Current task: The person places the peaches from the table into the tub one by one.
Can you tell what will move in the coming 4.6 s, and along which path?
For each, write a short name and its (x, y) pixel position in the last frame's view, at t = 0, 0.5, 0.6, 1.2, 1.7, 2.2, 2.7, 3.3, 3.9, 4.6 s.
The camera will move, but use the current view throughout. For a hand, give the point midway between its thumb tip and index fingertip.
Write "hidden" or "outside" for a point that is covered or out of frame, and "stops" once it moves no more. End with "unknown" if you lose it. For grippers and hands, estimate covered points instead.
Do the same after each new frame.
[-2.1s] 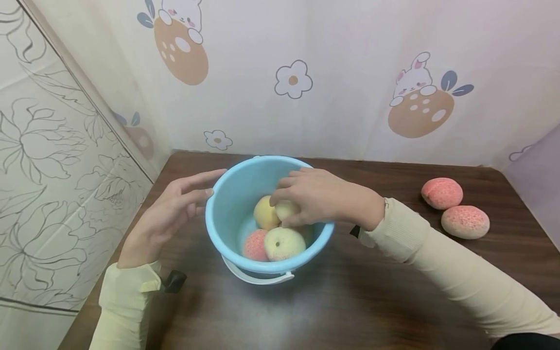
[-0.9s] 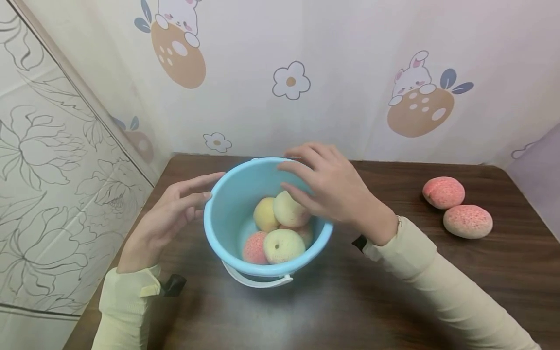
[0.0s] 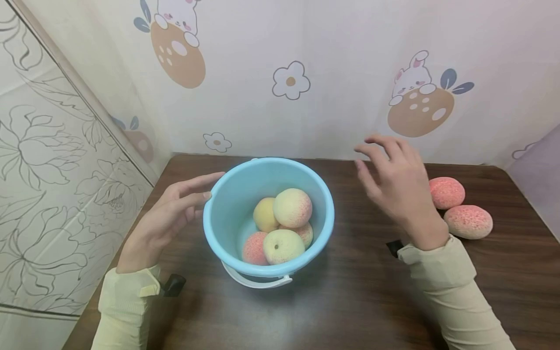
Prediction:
pink-red and cream peach: (444, 193) (444, 193) (444, 193) hidden hidden hidden (443, 191) (433, 183) (409, 180) (403, 178)
right hand: (368, 156) (399, 155) (403, 157) (433, 158) (439, 164) (438, 172) (437, 183) (426, 175) (402, 173) (394, 174)

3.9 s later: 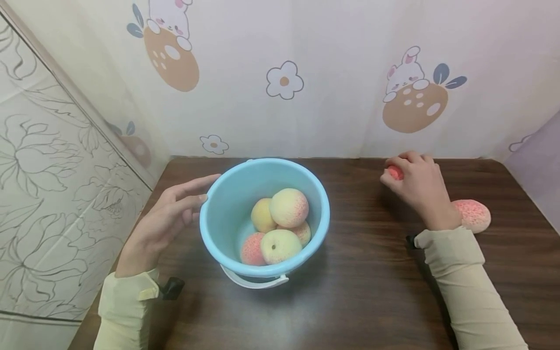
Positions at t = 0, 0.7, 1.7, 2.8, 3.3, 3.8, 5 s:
pink-red and cream peach: (403, 176) (395, 175) (381, 159) (342, 156) (324, 158) (307, 162) (261, 196)
right hand: (398, 170) (389, 171) (372, 158) (333, 155) (316, 158) (300, 164) (262, 200)

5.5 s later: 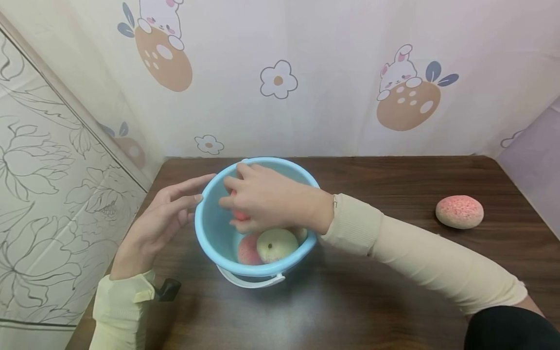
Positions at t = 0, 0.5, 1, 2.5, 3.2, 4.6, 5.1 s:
pink-red and cream peach: (247, 210) (244, 219) (241, 221) stops
right hand: (242, 216) (239, 231) (240, 234) (244, 225) (248, 216) (302, 187) (328, 186)

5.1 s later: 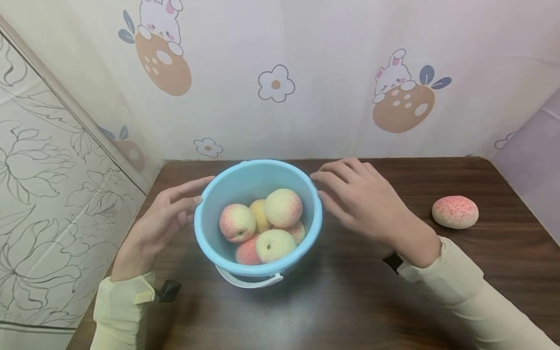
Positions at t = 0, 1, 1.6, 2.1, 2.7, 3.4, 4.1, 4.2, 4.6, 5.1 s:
right hand: (325, 187) (367, 183) (394, 190) (413, 195) (430, 197) (440, 199) (448, 200) (448, 200) (447, 200) (441, 202)

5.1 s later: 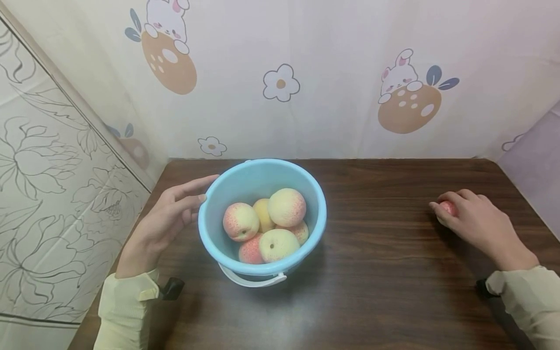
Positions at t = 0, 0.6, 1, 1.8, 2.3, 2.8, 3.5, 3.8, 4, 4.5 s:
pink speckled cream peach: (458, 212) (452, 210) (439, 204) (399, 193) (372, 184) (348, 178) (301, 185) (277, 195) (267, 204) (261, 215)
right hand: (447, 204) (441, 202) (427, 197) (388, 186) (362, 180) (339, 175) (292, 188) (270, 202) (261, 209) (255, 221)

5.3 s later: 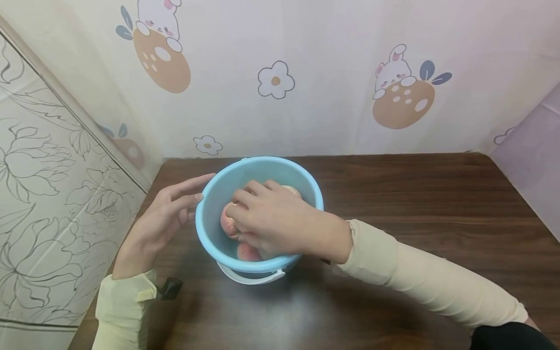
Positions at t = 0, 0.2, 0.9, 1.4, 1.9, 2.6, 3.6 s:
light blue plastic bucket: (259, 218) (259, 218) (259, 218) (259, 218) (260, 218) (280, 209) (318, 183)
pale yellow peach with pink blush: (285, 204) (285, 204) (285, 204) (285, 204) (285, 204) (303, 197) (336, 172)
pink-red and cream peach: (237, 221) (237, 221) (237, 221) (237, 221) (237, 221) (254, 213) (288, 187)
pink speckled cream peach: (256, 216) (256, 215) (256, 215) (256, 215) (256, 215) (275, 205) (312, 177)
left hand: (215, 187) (215, 187) (216, 188) (216, 188) (217, 188) (236, 181) (277, 158)
right hand: (247, 227) (249, 229) (281, 198) (312, 184) (318, 186) (336, 176) (370, 146)

